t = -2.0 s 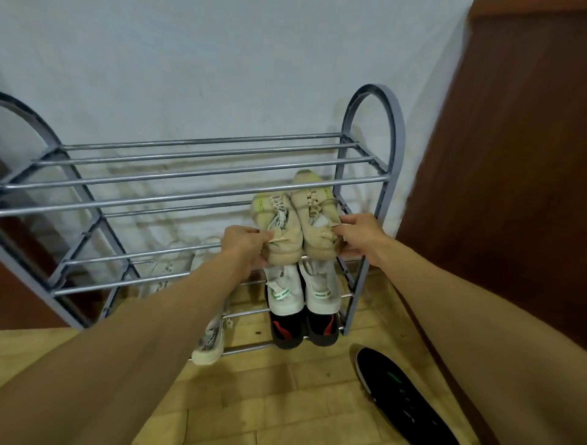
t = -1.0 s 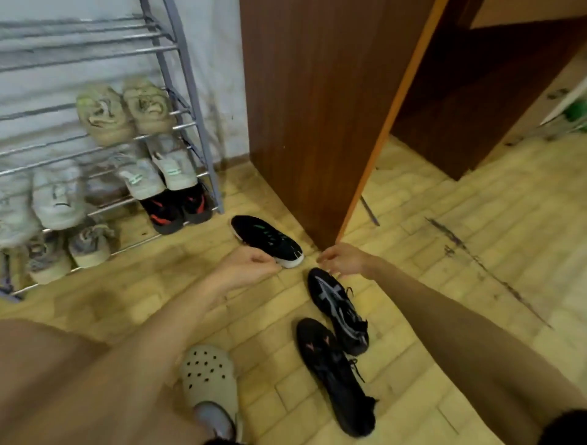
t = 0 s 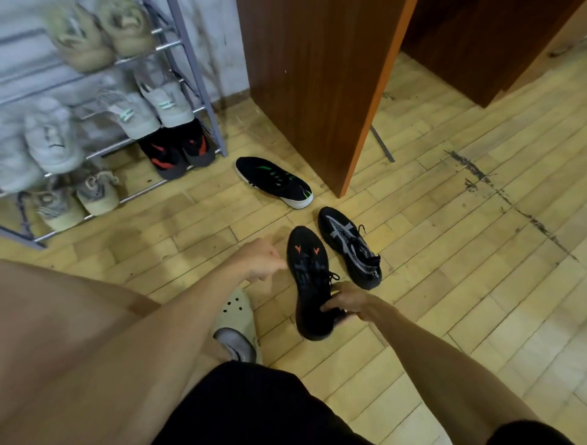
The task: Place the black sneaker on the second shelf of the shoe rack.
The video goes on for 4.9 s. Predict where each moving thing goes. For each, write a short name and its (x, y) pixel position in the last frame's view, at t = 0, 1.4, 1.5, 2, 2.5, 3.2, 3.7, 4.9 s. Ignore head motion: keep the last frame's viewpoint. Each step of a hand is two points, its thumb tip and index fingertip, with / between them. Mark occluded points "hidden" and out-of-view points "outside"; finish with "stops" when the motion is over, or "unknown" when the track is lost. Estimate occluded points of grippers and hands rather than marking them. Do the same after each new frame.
black sneaker with orange marks: (311, 281) outside outside outside outside outside outside outside
left hand: (288, 263)/(283, 265) outside outside outside outside outside outside outside
right hand: (322, 313)/(325, 294) outside outside outside/(6, 430) outside outside outside outside

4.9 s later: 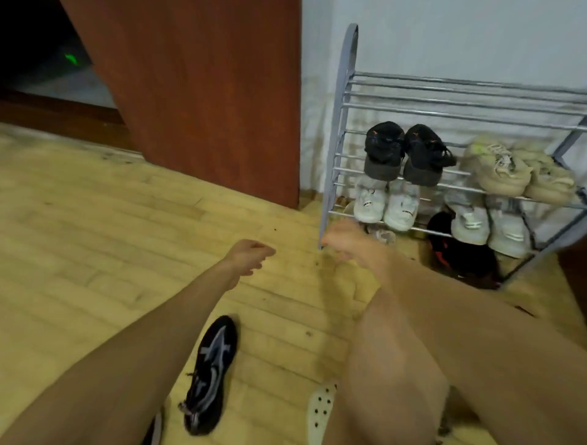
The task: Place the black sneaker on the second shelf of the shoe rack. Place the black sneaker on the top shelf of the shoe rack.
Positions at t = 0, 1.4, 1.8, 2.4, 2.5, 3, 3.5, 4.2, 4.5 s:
black sneaker with gray stripes: (210, 373) (245, 324) (333, 215) outside outside outside (553, 419) (573, 229) (543, 111)
left hand: (275, 248)/(273, 252) (238, 390)/(234, 372) (329, 289)/(333, 271) outside outside outside outside outside/(586, 274) (578, 147)/(550, 139)
right hand: (318, 243)/(322, 241) (272, 337)/(279, 323) (360, 266)/(352, 259) outside outside outside outside outside outside

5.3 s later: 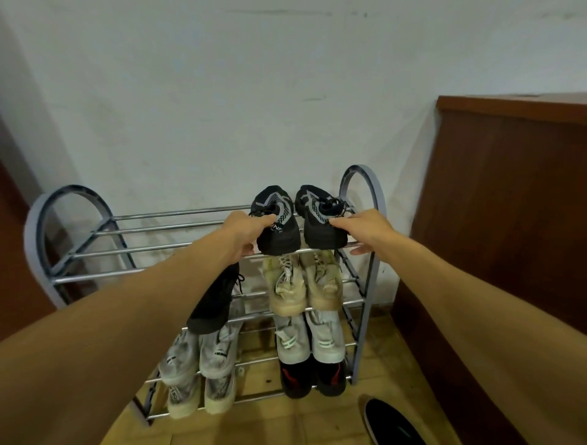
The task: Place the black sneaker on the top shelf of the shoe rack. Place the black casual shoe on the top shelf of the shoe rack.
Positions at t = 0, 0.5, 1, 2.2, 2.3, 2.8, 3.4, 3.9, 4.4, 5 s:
black shoe with green marks and white sole: (393, 425) (393, 425) outside (338, 388) (308, 353) (68, 383) outside outside outside (215, 230)
left hand: (277, 215)/(269, 227) (376, 354)/(371, 352) outside outside outside outside unknown
right hand: (332, 220)/(340, 228) (425, 362)/(420, 353) outside outside outside outside outside outside outside (174, 291)/(184, 280)

